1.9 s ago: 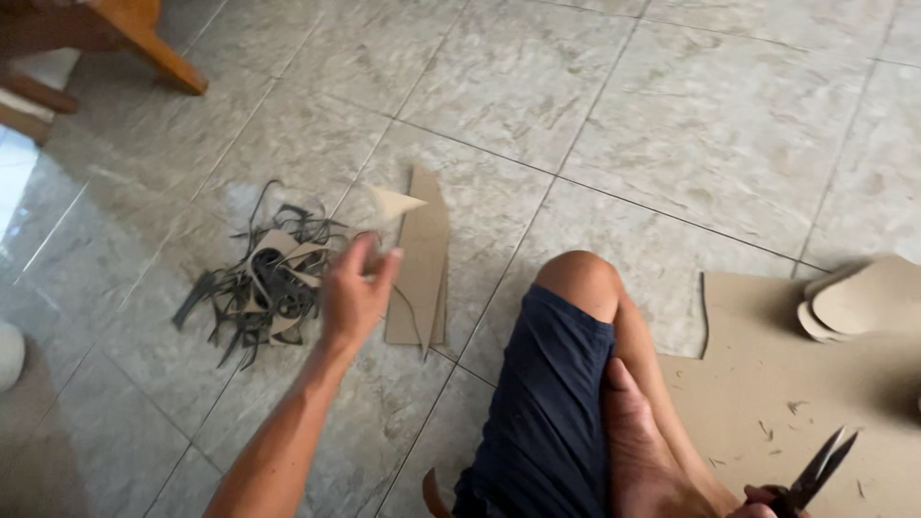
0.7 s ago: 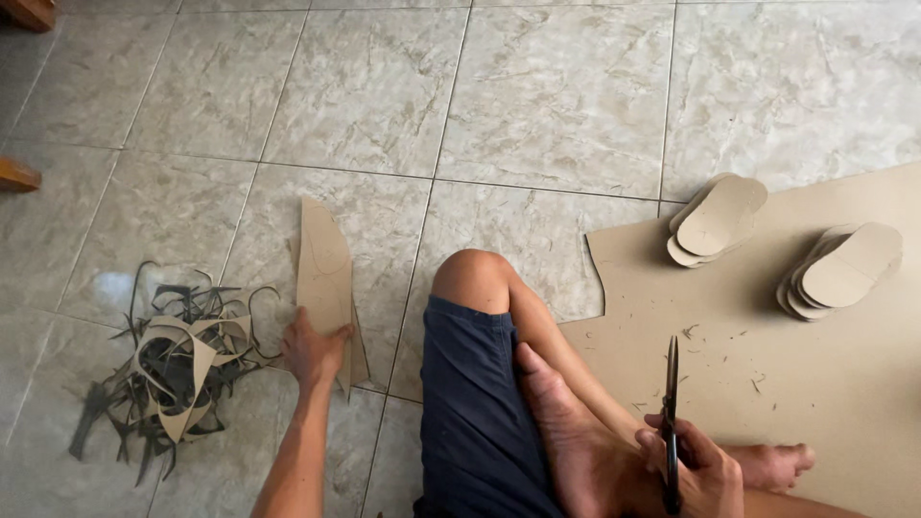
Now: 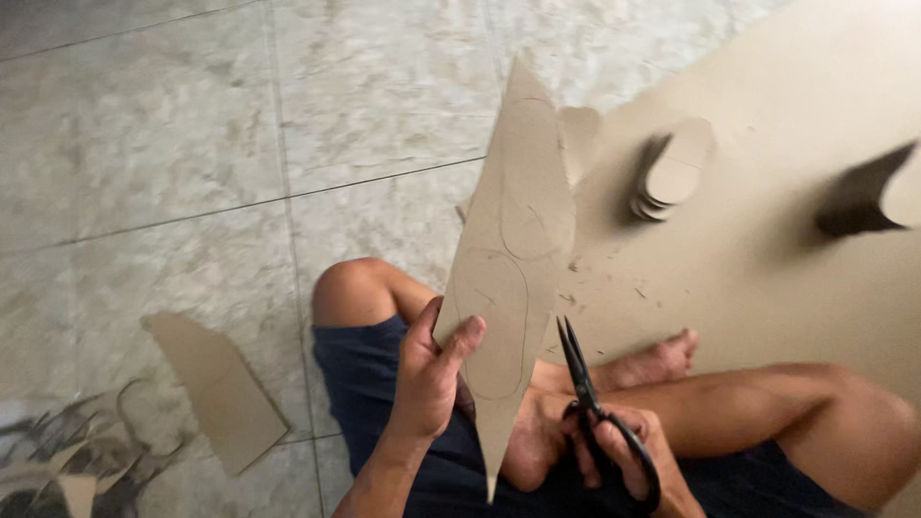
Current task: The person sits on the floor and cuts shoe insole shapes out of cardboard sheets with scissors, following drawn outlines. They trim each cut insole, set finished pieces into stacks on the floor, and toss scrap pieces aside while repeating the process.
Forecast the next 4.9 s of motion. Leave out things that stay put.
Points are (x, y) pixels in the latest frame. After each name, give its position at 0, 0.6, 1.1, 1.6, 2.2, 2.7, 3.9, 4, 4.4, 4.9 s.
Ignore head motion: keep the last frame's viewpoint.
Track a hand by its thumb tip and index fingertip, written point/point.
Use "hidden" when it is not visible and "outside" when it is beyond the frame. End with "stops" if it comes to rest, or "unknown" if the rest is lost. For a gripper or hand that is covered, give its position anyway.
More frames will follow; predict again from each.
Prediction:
black scissors: (594, 414) (587, 443) (587, 449) outside outside outside (576, 461) (574, 459) (588, 463) (588, 473)
cardboard piece with insole outline: (507, 273) (539, 343) (545, 375) (587, 494) (553, 467) (534, 471) (470, 313) (485, 322) (496, 334) (499, 333)
left hand: (477, 322)/(483, 304) (480, 374)/(492, 352) (497, 395)/(510, 381) (581, 472)/(597, 454) (560, 436)/(576, 440) (537, 439)/(557, 439) (468, 326)/(477, 312) (490, 336)/(497, 321) (509, 348)/(514, 339) (509, 350)/(518, 342)
right hand: (600, 421)/(569, 421) (578, 474)/(562, 434) (569, 469)/(565, 449) outside outside outside (568, 491)/(540, 460) (568, 486)/(538, 438) (573, 490)/(549, 433) (566, 517)/(563, 473)

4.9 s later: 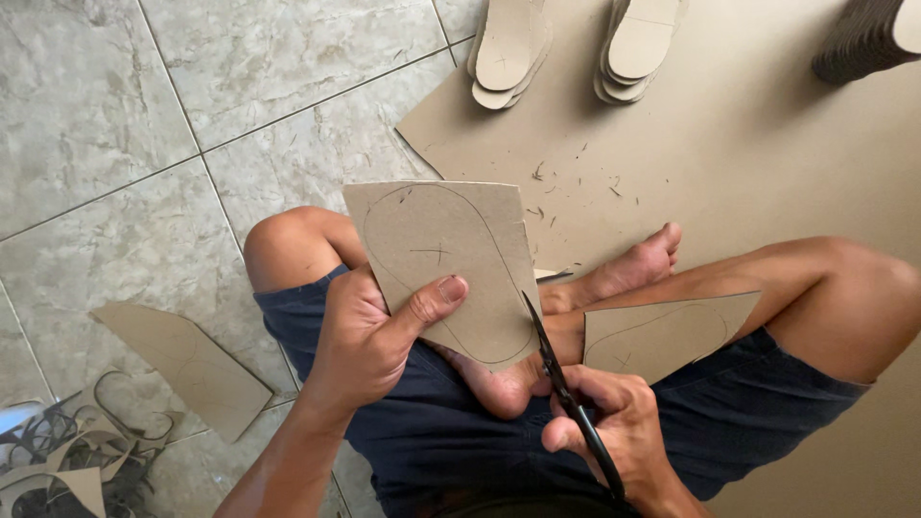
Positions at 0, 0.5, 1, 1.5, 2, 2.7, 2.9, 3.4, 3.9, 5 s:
black scissors: (566, 391) (575, 401) (580, 406) (581, 406) (587, 406) (578, 406) (579, 406) (575, 407) (571, 411) (577, 396)
cardboard piece with insole outline: (446, 268) (476, 304) (482, 306) (495, 336) (514, 361) (510, 380) (513, 394) (498, 396) (478, 408) (458, 349)
left hand: (453, 287)/(466, 276) (482, 323)/(495, 310) (480, 318)/(494, 310) (489, 338)/(502, 320) (490, 341)/(504, 326) (493, 356)/(511, 344) (496, 366)/(516, 350) (487, 372)/(510, 353) (475, 388)/(494, 386) (498, 342)/(504, 315)
right hand: (544, 439)/(544, 393) (539, 414)/(547, 392) (539, 412)/(556, 408) (544, 421)/(551, 388) (548, 416)/(553, 392) (554, 415)/(555, 399) (554, 414)/(550, 388) (541, 426)/(553, 415) (541, 440)/(560, 428) (561, 430)/(538, 387)

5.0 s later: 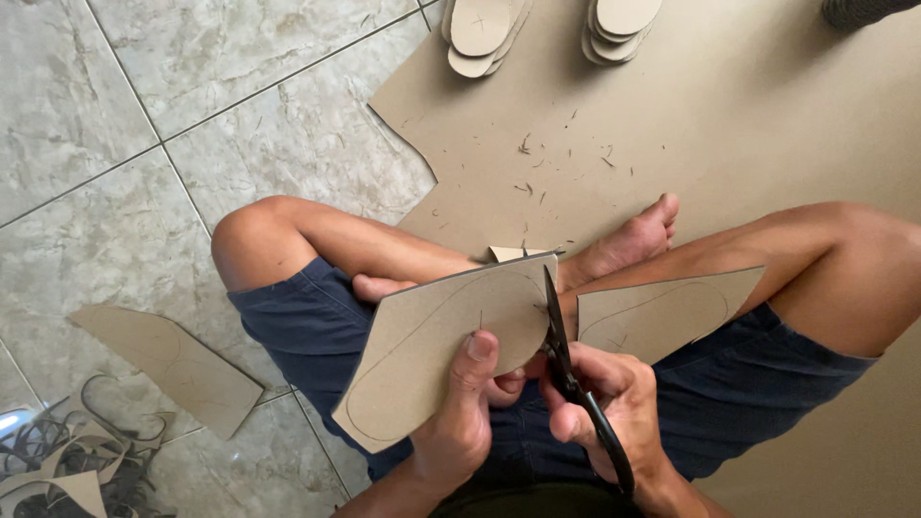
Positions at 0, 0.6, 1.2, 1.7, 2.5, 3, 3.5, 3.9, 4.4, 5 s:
black scissors: (571, 384) (576, 389) (573, 392) (572, 394) (576, 392) (575, 398) (580, 397) (576, 400) (579, 396) (596, 423)
cardboard piece with insole outline: (443, 345) (442, 359) (427, 339) (416, 327) (438, 296) (451, 289) (477, 300) (479, 306) (490, 317) (516, 358)
left hand: (484, 337)/(492, 305) (494, 351)/(503, 334) (470, 349)/(484, 329) (462, 347)/(484, 315) (446, 314)/(462, 315) (455, 304)/(463, 325) (482, 318)/(488, 328) (480, 319)/(488, 334) (481, 308)/(493, 311) (503, 343)/(525, 336)
right hand: (554, 424)/(532, 374) (569, 424)/(538, 370) (565, 437)/(538, 379) (570, 446)/(538, 382) (571, 434)/(530, 367) (577, 446)/(536, 378) (581, 443)/(545, 379) (546, 432)/(555, 405) (547, 406)/(563, 397) (549, 412)/(562, 395)

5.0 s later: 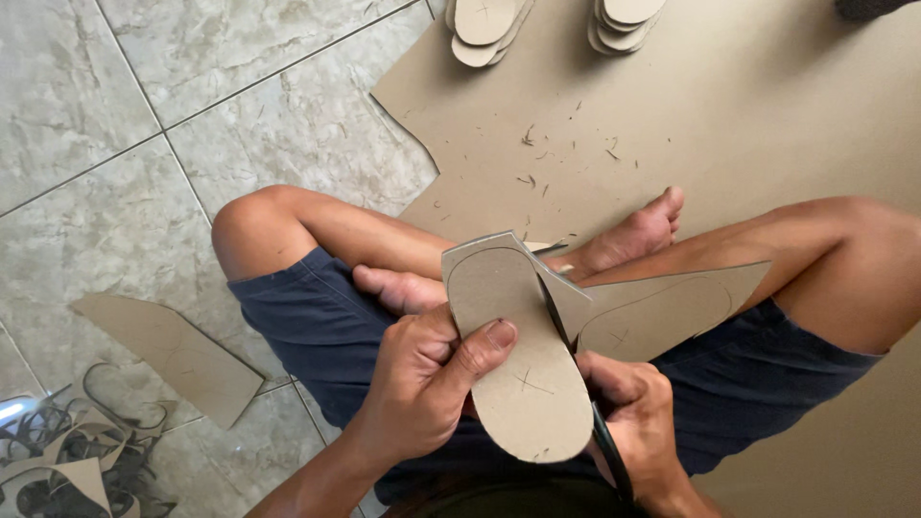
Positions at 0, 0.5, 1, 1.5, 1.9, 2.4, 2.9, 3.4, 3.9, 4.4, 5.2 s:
black scissors: (596, 417) (573, 358) (587, 400) (579, 377) (580, 380) (581, 392) (575, 392) (574, 390) (576, 371) (575, 383) (573, 391)
cardboard piece with insole outline: (515, 350) (478, 304) (518, 352) (520, 374) (533, 398) (525, 409) (491, 413) (462, 419) (442, 342) (430, 358) (419, 374)
left hand: (502, 335)/(525, 328) (465, 296)/(480, 302) (508, 332)/(522, 343) (498, 324)/(509, 309) (510, 342)/(526, 320) (516, 354)/(538, 332) (503, 356)/(521, 361) (495, 363)/(514, 363) (549, 352)/(513, 313) (486, 329)/(496, 314) (492, 351)/(519, 359)
right hand: (549, 406)/(562, 389) (589, 393)/(530, 400) (537, 391)/(527, 357) (532, 406)/(551, 376) (540, 395)/(544, 364) (551, 402)/(550, 373) (536, 408)/(543, 390) (544, 423)/(541, 390) (546, 402)/(552, 374) (558, 421)/(536, 367) (570, 436)/(530, 366)

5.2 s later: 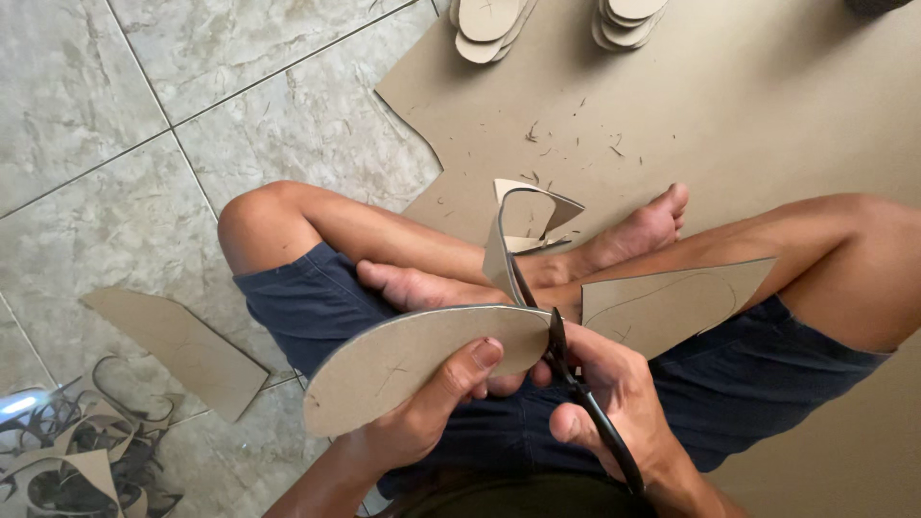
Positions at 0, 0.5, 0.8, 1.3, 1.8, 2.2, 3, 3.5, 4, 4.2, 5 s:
black scissors: (574, 386) (573, 394) (574, 397) (611, 374) (607, 337) (596, 349) (630, 308) (633, 312) (551, 94) (591, 181) (670, 299)
cardboard piece with insole outline: (420, 367) (407, 333) (411, 335) (477, 370) (520, 323) (538, 334) (562, 290) (560, 288) outside stops
pointed cardboard piece with insole outline: (666, 304) (666, 304) (666, 304) (666, 304) (666, 304) (666, 304) (666, 304) (666, 304) (666, 304) (666, 304) (502, 219)
looped cardboard offcut: (521, 230) (518, 225) (506, 220) (496, 165) stops
left hand: (493, 345)/(520, 353) (477, 345)/(490, 323) (480, 355)/(485, 356) (492, 316)/(489, 257) (501, 328)/(518, 297) (521, 333)/(540, 308) (488, 304)/(484, 243) (498, 294)/(507, 244) (511, 288)/(519, 263) (522, 286)/(524, 265) (493, 271)/(481, 219)
right hand: (570, 430)/(531, 362) (568, 446)/(532, 377) (577, 452)/(544, 394) (599, 430)/(566, 391) (570, 356)/(562, 345) (566, 349)/(567, 347) (578, 326)/(586, 328) (583, 324)/(593, 318) (516, 98)/(546, 128) (557, 197)/(588, 201) (649, 310)/(628, 303)

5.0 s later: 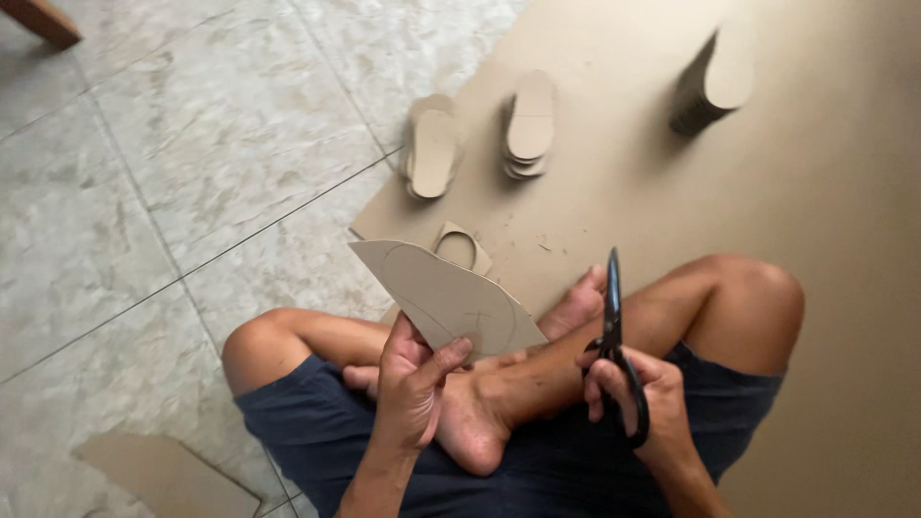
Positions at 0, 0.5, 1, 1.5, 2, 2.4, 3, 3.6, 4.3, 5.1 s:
black scissors: (613, 353) (567, 416) (554, 430) (554, 435) (547, 431) (545, 432) (546, 432) (542, 403) (530, 424) (530, 431)
pointed cardboard piece with insole outline: (449, 299) (442, 368) (470, 413) (472, 422) (470, 439) (457, 444) (440, 449) (423, 392) (384, 414) (363, 407)
left hand: (460, 350)/(443, 309) (431, 351)/(448, 321) (460, 399)/(479, 374) (465, 407)/(485, 382) (467, 416)/(488, 398) (462, 423)/(484, 403) (451, 423)/(485, 410) (485, 391)/(478, 360) (449, 389)/(457, 386) (446, 400)/(455, 409)
right hand: (598, 365)/(582, 364) (533, 428)/(526, 427) (511, 441)/(510, 397) (510, 445)/(517, 416) (523, 445)/(513, 412) (522, 453)/(510, 418) (518, 459)/(499, 397) (527, 433)/(509, 395) (517, 463)/(500, 419) (523, 474)/(500, 435)

